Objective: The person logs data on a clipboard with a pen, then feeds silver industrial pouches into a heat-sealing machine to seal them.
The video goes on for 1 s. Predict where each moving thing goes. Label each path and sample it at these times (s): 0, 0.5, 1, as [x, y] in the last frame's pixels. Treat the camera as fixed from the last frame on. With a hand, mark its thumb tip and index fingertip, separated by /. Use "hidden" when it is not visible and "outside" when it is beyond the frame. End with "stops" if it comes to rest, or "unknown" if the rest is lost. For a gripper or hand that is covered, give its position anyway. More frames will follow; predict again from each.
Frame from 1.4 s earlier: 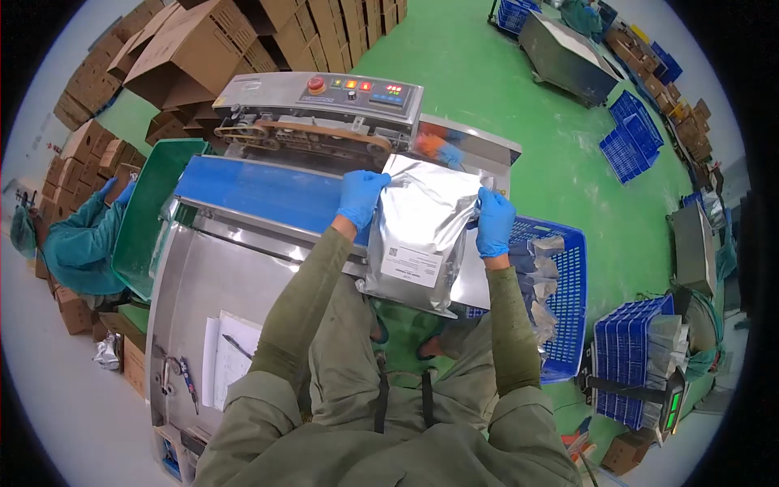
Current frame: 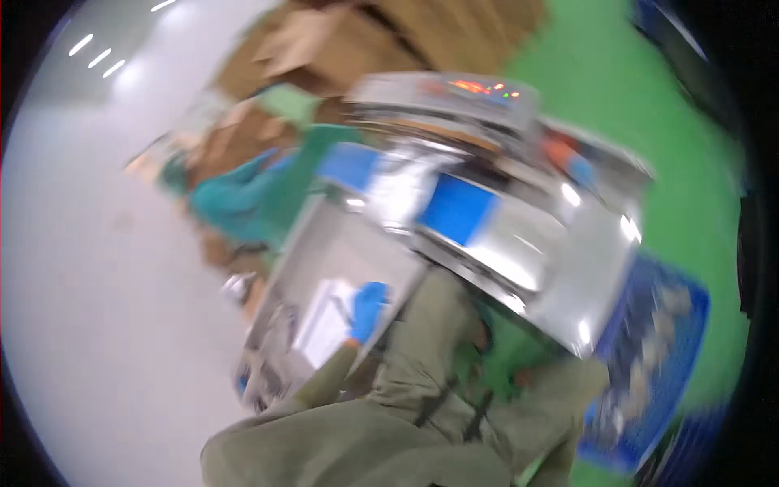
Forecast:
silver foil pouch: hidden [615, 410] [515, 238]
left hand: [377, 291]/[384, 293] [505, 353]/[509, 322] [485, 291]/[498, 238]
right hand: [594, 394]/[596, 395] [642, 414]/[651, 402] [595, 195]/[561, 243]

